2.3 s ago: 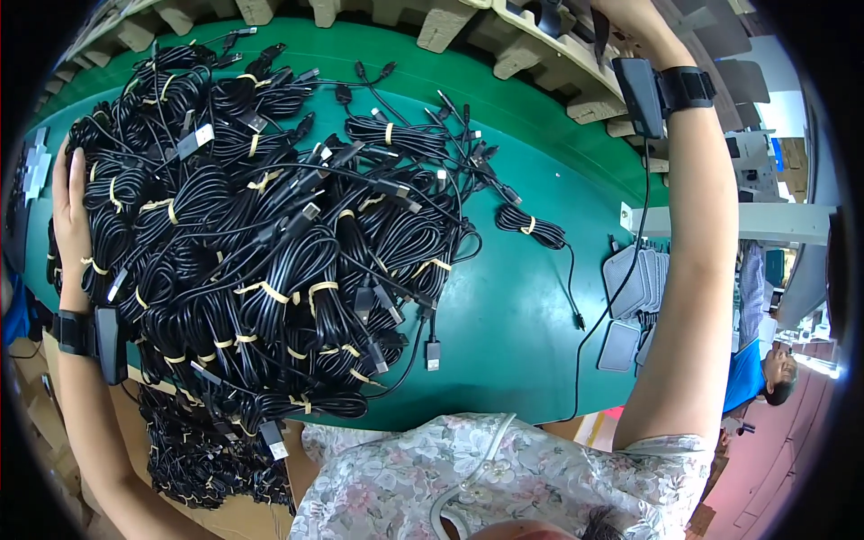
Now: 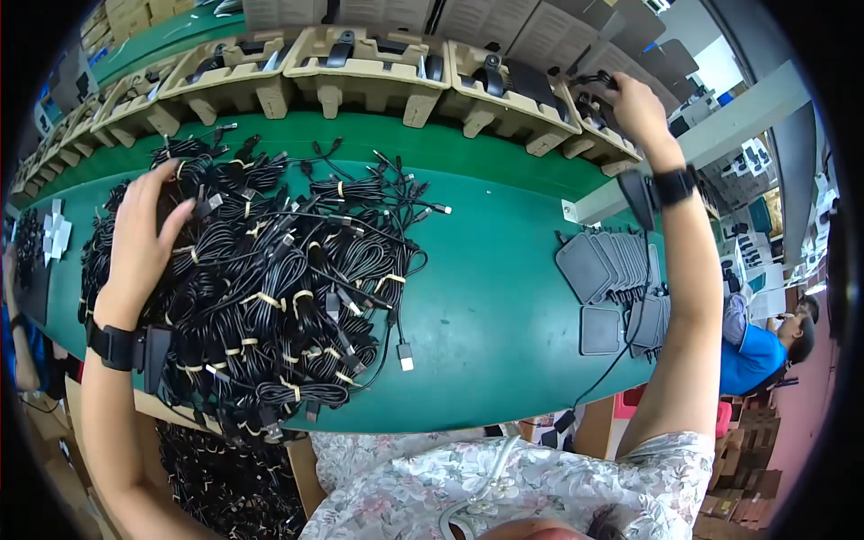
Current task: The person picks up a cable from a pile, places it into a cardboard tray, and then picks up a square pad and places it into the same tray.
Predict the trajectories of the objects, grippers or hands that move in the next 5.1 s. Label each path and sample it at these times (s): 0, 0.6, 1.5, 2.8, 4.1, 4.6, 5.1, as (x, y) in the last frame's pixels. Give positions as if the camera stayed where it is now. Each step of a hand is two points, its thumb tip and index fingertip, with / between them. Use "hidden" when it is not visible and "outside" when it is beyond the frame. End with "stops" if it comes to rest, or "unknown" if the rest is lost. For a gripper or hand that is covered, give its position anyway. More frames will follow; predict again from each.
coiled black USB cable: (598, 82) (578, 85) hidden hidden hidden hidden hidden
coiled black USB cable: (348, 190) (348, 190) (348, 190) (452, 115) hidden hidden hidden
dark gray square pad: (585, 267) (585, 267) (585, 267) (585, 267) (585, 267) (585, 267) (567, 252)
left hand: (184, 201)/(177, 164) (173, 215)/(172, 184) (172, 212)/(175, 189) (446, 283)/(439, 256) (192, 219)/(197, 232) (185, 206)/(193, 218) (184, 205)/(191, 219)
right hand: (605, 94)/(603, 82) (568, 90)/(577, 92) (600, 106)/(611, 109) (460, 79)/(420, 93) (525, 81)/(528, 92) (543, 74)/(546, 75) (566, 265)/(590, 238)

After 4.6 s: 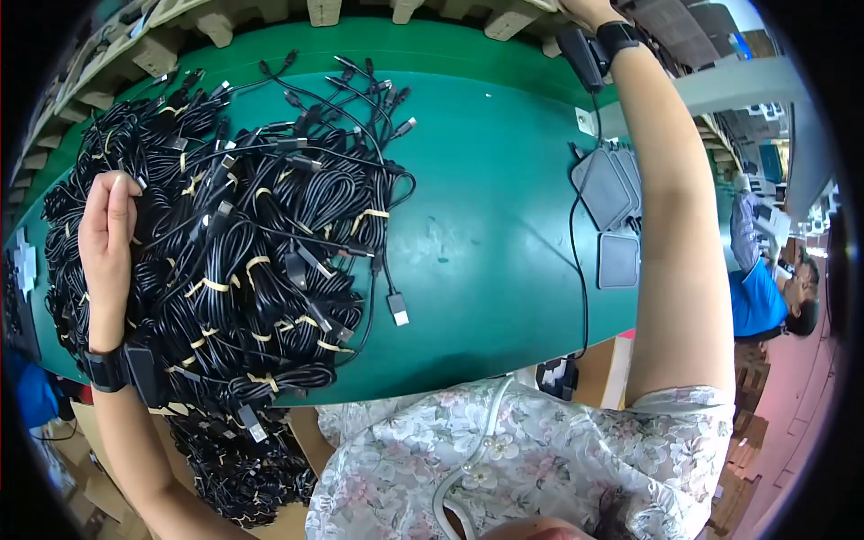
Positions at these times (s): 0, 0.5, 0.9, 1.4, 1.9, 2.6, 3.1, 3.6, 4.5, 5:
dark gray square pad: (601, 188) (589, 181) (583, 194) (584, 68) outside outside stops
coiled black USB cable: hidden hidden hidden hidden hidden hidden hidden (229, 117) outside hidden
left hand: (119, 185)/(132, 193) (119, 183)/(132, 195) (121, 184)/(132, 194) (125, 184)/(135, 194) (125, 193)/(134, 207) (135, 164)/(142, 168) (134, 180)/(137, 177) (296, 247)/(126, 109) (133, 160)/(126, 144) (135, 184)/(132, 182)
right hand: outside (581, 192)/(610, 163) (591, 189)/(582, 159) (616, 50)/(576, 27) outside outside (250, 293)/(218, 279) (190, 104)/(184, 37) outside outside

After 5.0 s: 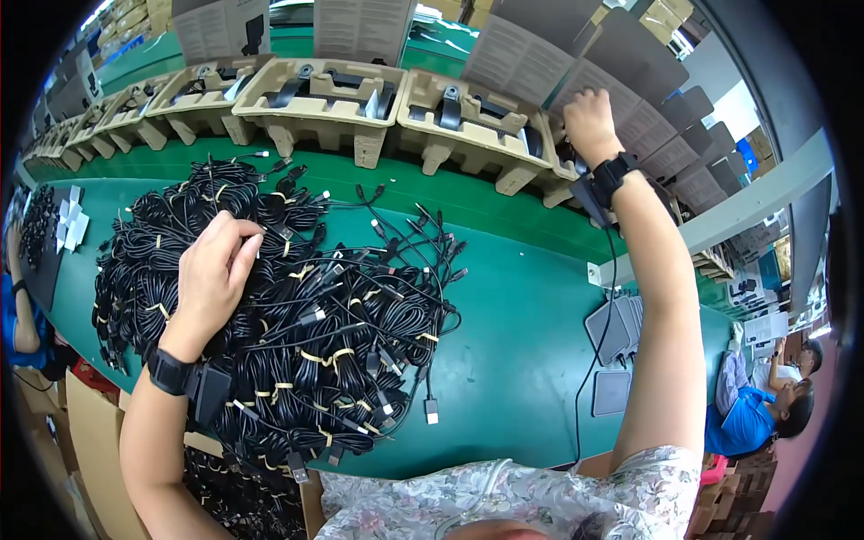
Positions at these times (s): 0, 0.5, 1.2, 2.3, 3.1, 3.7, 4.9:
dark gray square pad: (607, 331) hidden hidden (542, 309) (543, 116) (567, 135) (567, 135)
left hand: (255, 240)/(252, 235) (250, 236)/(248, 236) (230, 225)/(234, 227) (229, 230)/(234, 230) (239, 233)/(240, 233) (220, 221)/(219, 202) (218, 209)/(180, 150)
right hand: (568, 119)/(575, 117) (558, 119)/(565, 126) (561, 123)/(559, 122) (555, 330)/(554, 295) (556, 110)/(568, 106) (320, 170)/(312, 160) (451, 134)/(421, 137)

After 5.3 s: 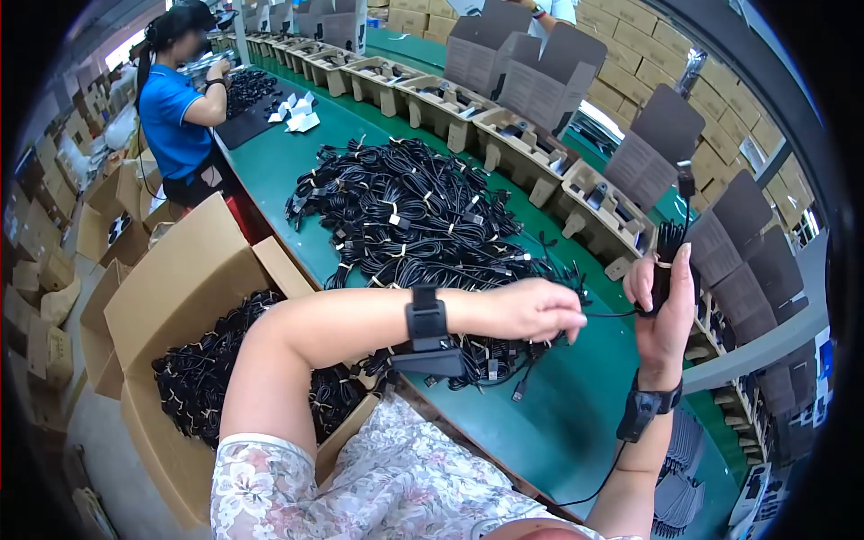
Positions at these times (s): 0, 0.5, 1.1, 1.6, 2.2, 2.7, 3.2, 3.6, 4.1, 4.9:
coiled black USB cable: (661, 267) (587, 273) (672, 264) hidden hidden hidden hidden hidden hidden hidden
dark gray square pad: (660, 424) (660, 424) (660, 424) (660, 424) (660, 424) (653, 414) (610, 400) (652, 324) (651, 249) (671, 262)
left hand: (576, 328)/(575, 331) (540, 288)/(559, 269) (467, 215)/(472, 191) (457, 211)/(462, 189) (446, 194)/(454, 180) (439, 193)/(449, 180) (444, 196)/(455, 183) (446, 202)/(457, 187) (450, 204)/(458, 191) (447, 178)/(455, 168)
right hand: (670, 259)/(645, 260) (602, 286)/(607, 264) (679, 254)/(680, 252) (671, 244)/(675, 248) (650, 245)/(667, 247) (661, 410)/(681, 401) (613, 410)/(635, 396) (676, 316)/(668, 307) (659, 230)/(652, 225) (484, 228)/(482, 216)

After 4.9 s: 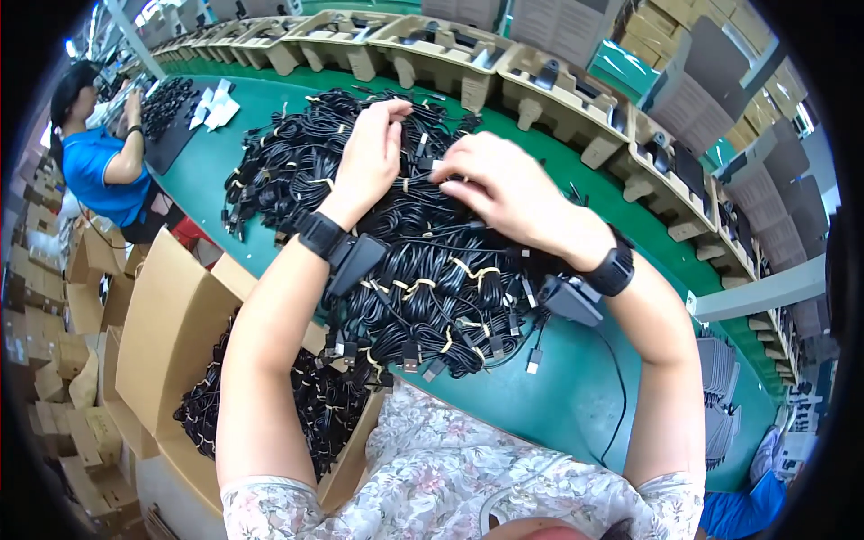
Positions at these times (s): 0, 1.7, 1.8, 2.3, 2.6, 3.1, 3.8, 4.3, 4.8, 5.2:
coiled black USB cable: hidden (581, 214) (571, 250) (643, 233) (700, 178) hidden hidden hidden hidden hidden
dark gray square pad: (703, 362) (703, 362) (703, 362) hidden hidden hidden hidden hidden (692, 344) (655, 307)
left hand: (401, 123)/(407, 107) (575, 250)/(573, 254) (576, 238)/(582, 232) (428, 139)/(437, 128) (407, 144)/(417, 140) (400, 148)/(410, 144) (405, 145)/(414, 145) (392, 138)/(404, 139) (384, 141)/(392, 143) (383, 140)/(391, 144)
right hand: (457, 178)/(450, 164) (663, 216)/(639, 158) (573, 267)/(601, 211) (637, 251)/(645, 212) (696, 189)/(704, 173) (672, 144)/(676, 144) (681, 154)/(683, 154) (695, 176)/(706, 161) (685, 361)/(710, 342) (633, 335)/(668, 305)

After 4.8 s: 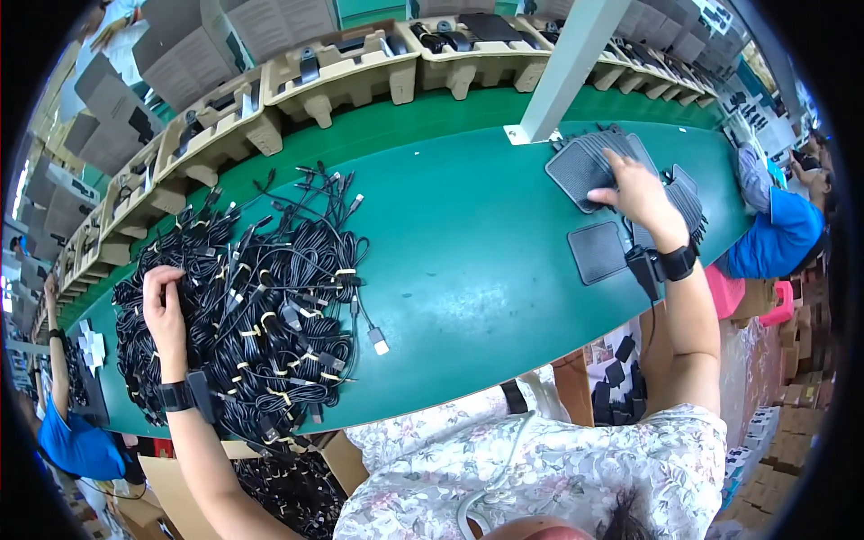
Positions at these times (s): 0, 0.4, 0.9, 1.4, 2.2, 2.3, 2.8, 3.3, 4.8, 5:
dark gray square pad: (579, 173) (502, 179) (440, 119) (381, 25) (412, 27) (412, 27) (412, 27) (412, 27) (412, 27) hidden
coiled black USB cable: hidden hidden hidden hidden hidden hidden (204, 229) (196, 214) hidden (357, 32)
left hand: (171, 280)/(177, 276) (170, 280)/(176, 277) (173, 283)/(179, 278) (178, 279)/(183, 273) (159, 286)/(152, 266) (161, 282)/(153, 262) (166, 277)/(158, 260) (226, 257)/(226, 222) (154, 276)/(135, 262) (168, 279)/(153, 266)
right hand: (591, 192)/(602, 152) (512, 219)/(519, 162) (453, 120)/(448, 93) (386, 10)/(400, 7) (212, 192)/(206, 187) (210, 209)/(202, 205) (215, 230)/(215, 220) (179, 222)/(190, 228) (301, 98)/(285, 81) (343, 21)/(349, 13)

